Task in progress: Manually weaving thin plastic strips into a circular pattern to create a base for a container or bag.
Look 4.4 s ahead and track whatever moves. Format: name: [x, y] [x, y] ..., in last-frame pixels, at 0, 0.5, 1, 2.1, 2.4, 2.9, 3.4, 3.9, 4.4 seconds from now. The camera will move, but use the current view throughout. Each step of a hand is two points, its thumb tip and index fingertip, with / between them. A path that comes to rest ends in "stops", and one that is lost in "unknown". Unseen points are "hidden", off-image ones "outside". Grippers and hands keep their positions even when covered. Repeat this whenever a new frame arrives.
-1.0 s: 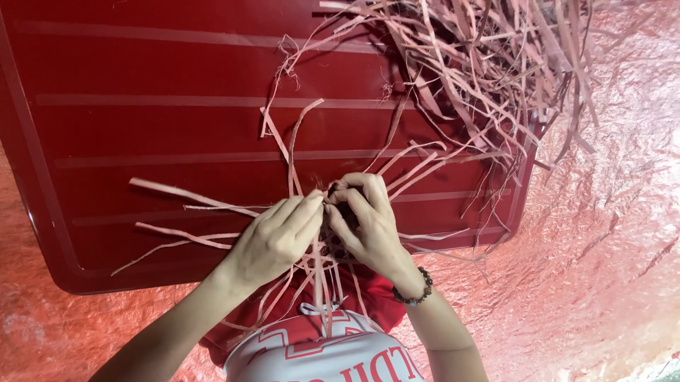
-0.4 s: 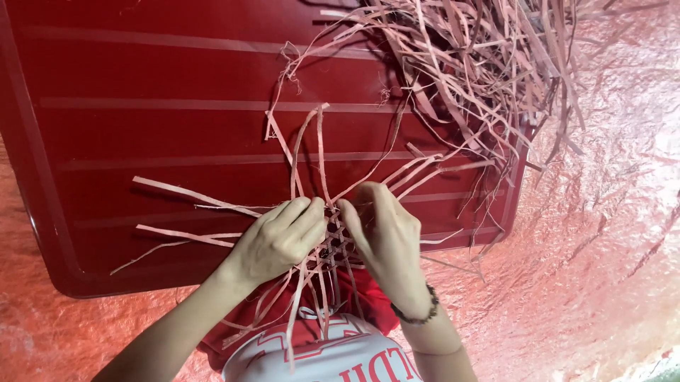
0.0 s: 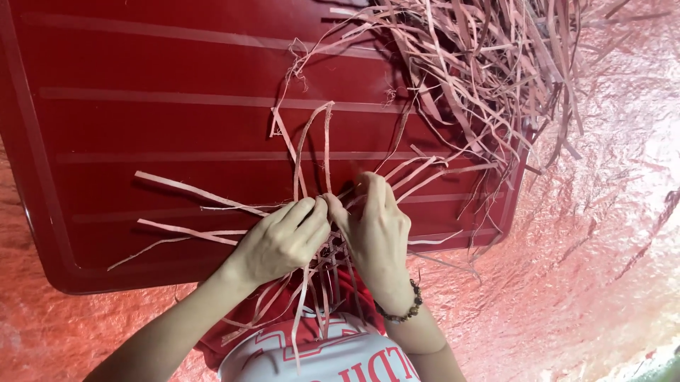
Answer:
pink woven strip base: [329, 238] [330, 239] [330, 239] [328, 239] [329, 242] [320, 242] [324, 241] [316, 242] [322, 237]
left hand: [325, 217]/[319, 219] [326, 218]/[319, 218] [329, 220]/[317, 221] [324, 217]/[324, 217] [317, 215]/[324, 213] [310, 216]/[322, 214] [318, 214]/[324, 199] [297, 217]/[300, 208] [306, 209]/[301, 196]
right hand: [326, 194]/[361, 179] [359, 205]/[385, 161] [367, 202]/[374, 175] [341, 206]/[345, 191] [352, 217]/[354, 215] [330, 218]/[327, 213] [326, 213]/[323, 211] [331, 217]/[326, 209] [337, 211]/[331, 205]

